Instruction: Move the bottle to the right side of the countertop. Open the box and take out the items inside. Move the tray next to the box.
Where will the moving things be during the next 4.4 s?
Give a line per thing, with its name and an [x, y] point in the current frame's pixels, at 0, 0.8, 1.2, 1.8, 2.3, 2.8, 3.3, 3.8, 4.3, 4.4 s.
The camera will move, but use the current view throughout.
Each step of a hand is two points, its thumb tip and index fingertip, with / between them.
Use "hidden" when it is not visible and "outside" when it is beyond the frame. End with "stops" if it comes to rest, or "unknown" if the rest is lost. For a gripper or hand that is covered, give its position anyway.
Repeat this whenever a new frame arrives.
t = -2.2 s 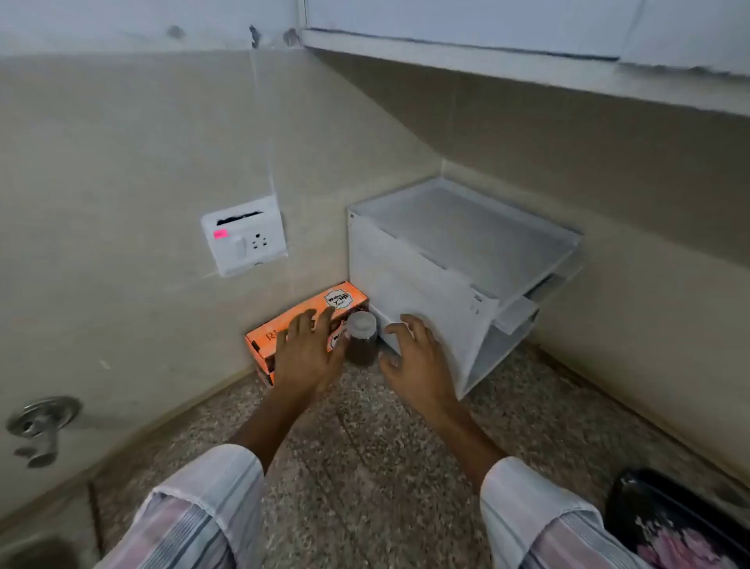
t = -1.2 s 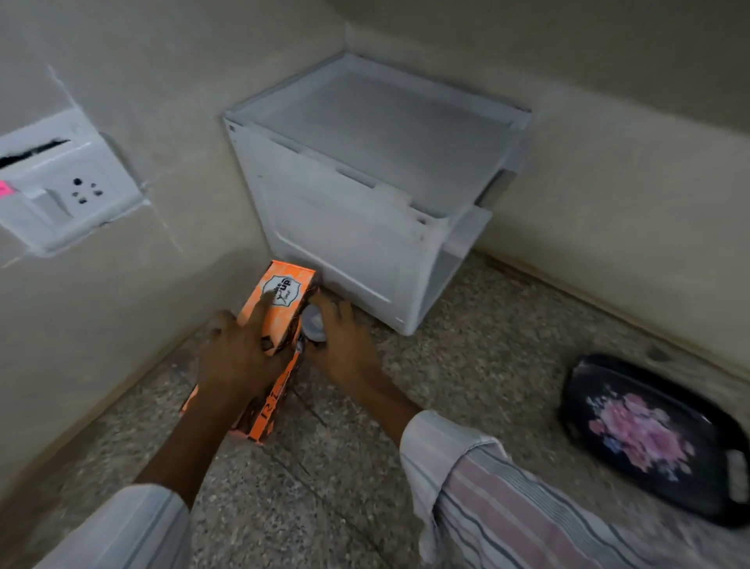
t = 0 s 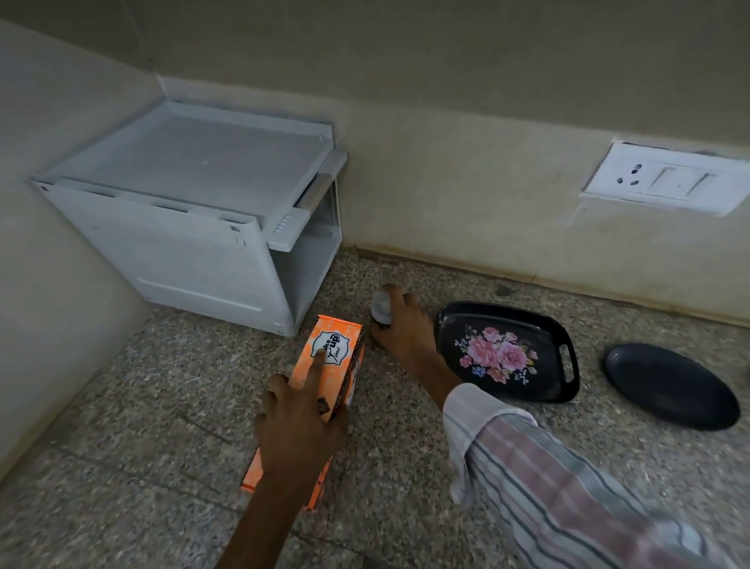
orange tea set box: [306, 411] [345, 428] [362, 432] [348, 433] [336, 429] [327, 427] [320, 422] stops
black floral tray: [506, 352] [506, 352] [506, 352] [506, 352] [506, 352] [506, 352] [506, 352] [494, 352] [519, 418] [523, 436]
left hand: [346, 406]/[314, 351] [338, 402]/[345, 380] [386, 417]/[378, 388] [402, 419]/[378, 380] [366, 413]/[346, 373] [347, 405]/[326, 370] [435, 375]/[428, 351] [451, 359]/[451, 349] [466, 438]/[472, 418] [468, 462]/[476, 445]
right hand: [369, 326]/[383, 290] [355, 403]/[376, 376] [398, 414]/[392, 402] [395, 429]/[389, 404] [409, 434]/[402, 423] [403, 431]/[397, 426] [501, 405]/[499, 397] [582, 398]/[578, 378] [622, 487]/[616, 458] [630, 508]/[626, 479]

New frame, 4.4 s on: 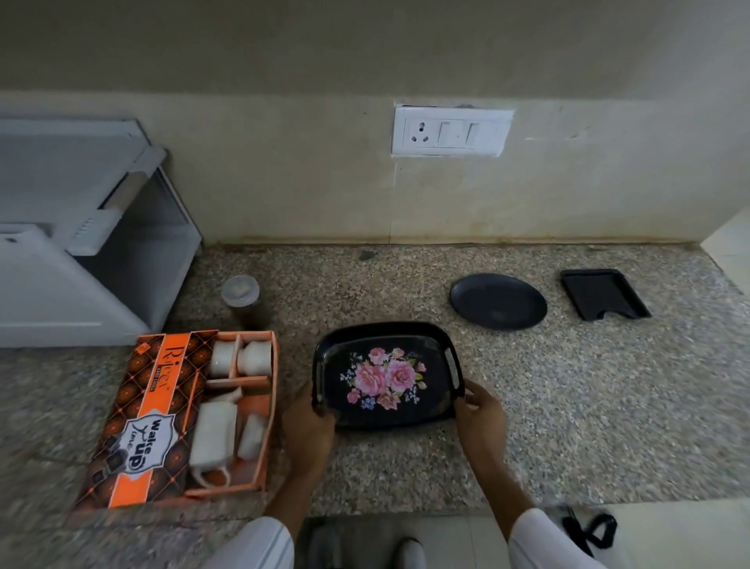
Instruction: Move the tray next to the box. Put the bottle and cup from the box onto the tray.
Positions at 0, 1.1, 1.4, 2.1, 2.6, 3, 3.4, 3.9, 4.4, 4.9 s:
black floral tray: [388, 374] [391, 392] stops
white teapot with orange trim: [214, 438] [214, 438] [213, 424] [212, 421] [341, 371] [345, 374] [347, 373] [357, 380] stops
white teapot lid: [252, 436] [252, 436] [252, 436] [252, 436] [252, 436] [252, 436] [252, 436] [256, 424] [260, 411] [265, 397]
left hand: [329, 408]/[334, 391] [178, 418]/[185, 388] [176, 429]/[182, 398] [173, 430]/[184, 403] [303, 387]/[306, 364] [318, 388]/[329, 379] [316, 389]/[330, 378] [251, 391]/[257, 358] [215, 419]/[226, 388] [239, 398]/[248, 379]
right hand: [462, 402]/[459, 381] [225, 439]/[240, 434] [200, 440]/[235, 424] [189, 440]/[225, 415] [322, 380]/[349, 372] [324, 394]/[350, 374] [322, 394]/[352, 372] [293, 395]/[302, 385] [233, 451]/[249, 429] [251, 423]/[265, 373]

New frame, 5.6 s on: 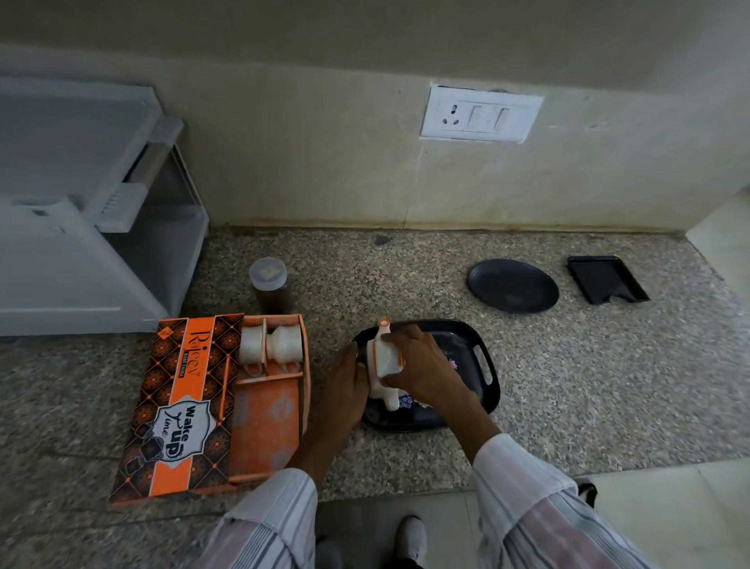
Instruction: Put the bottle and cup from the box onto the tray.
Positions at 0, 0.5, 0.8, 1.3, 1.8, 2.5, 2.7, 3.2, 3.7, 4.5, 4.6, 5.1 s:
white cup with orange rim: [285, 344] [285, 344] [285, 344] [282, 343] [283, 342] [426, 300] [454, 325] [452, 338] [456, 336] stops
left hand: [357, 363]/[352, 343] [359, 368]/[351, 344] [339, 355]/[333, 330] [275, 370]/[265, 332] [268, 356]/[262, 326] [388, 350]/[379, 312] [396, 364]/[387, 329] [398, 361]/[387, 328] [403, 358]/[389, 324] [234, 360]/[218, 335] [236, 362]/[221, 334] [231, 358]/[215, 336]
right hand: [384, 380]/[384, 338] [382, 383]/[380, 336] [356, 359]/[368, 311] [274, 368]/[284, 331] [286, 370]/[281, 324] [414, 321]/[422, 282] [448, 347]/[456, 310] [446, 361]/[455, 320] [446, 360]/[460, 310] [242, 364]/[244, 321] [238, 366]/[240, 321] [244, 363]/[258, 319]

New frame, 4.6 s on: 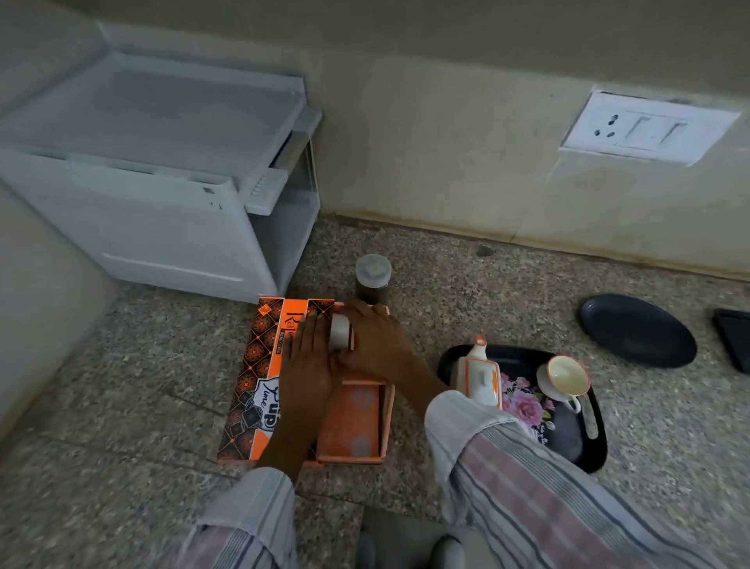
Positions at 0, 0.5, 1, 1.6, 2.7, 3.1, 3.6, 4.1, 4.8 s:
small bottle with translucent lid: [373, 279] [373, 279] [373, 279] [373, 279] [373, 279] [373, 279] [373, 277] [373, 276] [535, 296]
white cup with orange rim: [341, 332] [347, 334] [432, 317] [578, 425] [573, 429] [576, 429] [580, 429] stops
left hand: [333, 351]/[322, 321] [330, 347]/[316, 322] [388, 351]/[377, 323] [495, 385]/[486, 352] [498, 386]/[490, 345] [490, 371]/[480, 335] [378, 328]/[362, 301] [375, 326]/[361, 302] [469, 358]/[457, 337]
right hand: [334, 356]/[341, 312] [341, 355]/[358, 313] [420, 337]/[432, 291] [569, 449]/[595, 408] [579, 461]/[605, 403] [538, 373]/[555, 326] [368, 296]/[378, 252] [362, 298]/[372, 253] [526, 308]/[546, 264]

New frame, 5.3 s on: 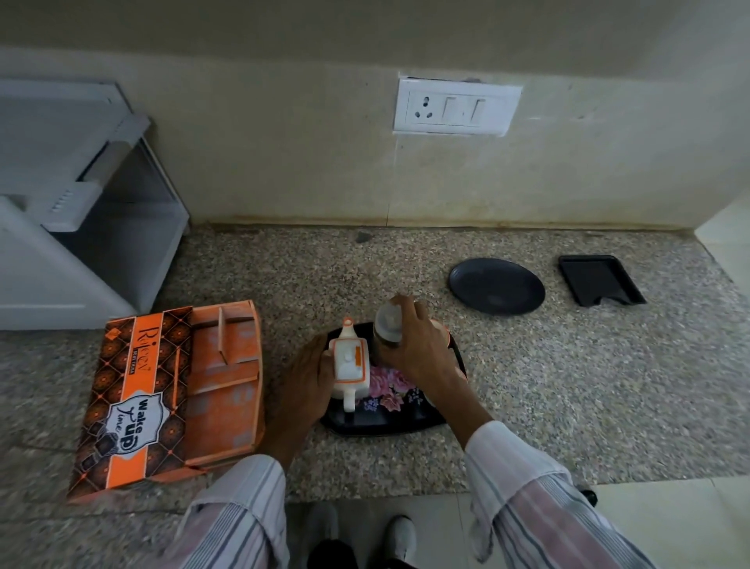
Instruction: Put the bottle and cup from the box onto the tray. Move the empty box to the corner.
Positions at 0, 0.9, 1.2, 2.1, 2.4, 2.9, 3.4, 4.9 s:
orange tea set box: [171, 394] [171, 394] [171, 394] [186, 390] [181, 391] [152, 397] outside outside
left hand: [326, 354]/[322, 339] [324, 354]/[321, 337] [325, 355]/[321, 336] [119, 383]/[110, 363] [112, 389]/[107, 366] [67, 388]/[77, 372] outside [120, 319]/[128, 319]
right hand: [373, 340]/[393, 301] [373, 347]/[394, 306] [373, 349]/[393, 308] [237, 368]/[259, 346] [202, 368]/[209, 356] [183, 370]/[184, 365] outside [147, 320]/[165, 305]

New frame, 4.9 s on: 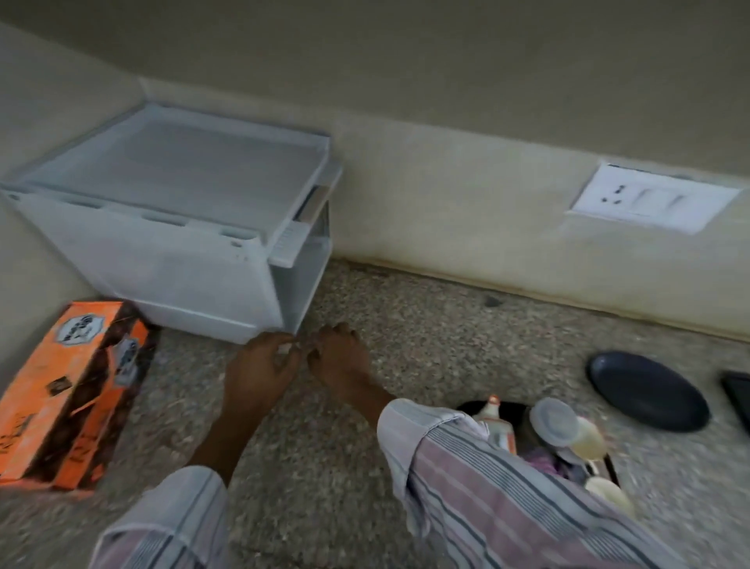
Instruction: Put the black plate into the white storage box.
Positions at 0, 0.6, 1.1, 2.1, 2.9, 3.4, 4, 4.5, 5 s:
black oval plate: [647, 391] [647, 391] [647, 391] [640, 394] [602, 342] [459, 291] [321, 288] [294, 286] [287, 284]
left hand: [297, 351]/[295, 348] [447, 322]/[434, 309] [568, 346]/[550, 320] [584, 368]/[574, 343] [549, 305]/[537, 285] [421, 221]/[404, 207] [304, 208]/[299, 177] [306, 204]/[302, 176] [309, 204]/[302, 179]
right hand: [310, 353]/[322, 340] [464, 327]/[470, 315] [592, 356]/[592, 348] [700, 407]/[703, 404] [661, 353]/[659, 334] [513, 296]/[513, 283] [369, 284]/[375, 272] [308, 287]/[318, 272] [333, 284]/[338, 275]

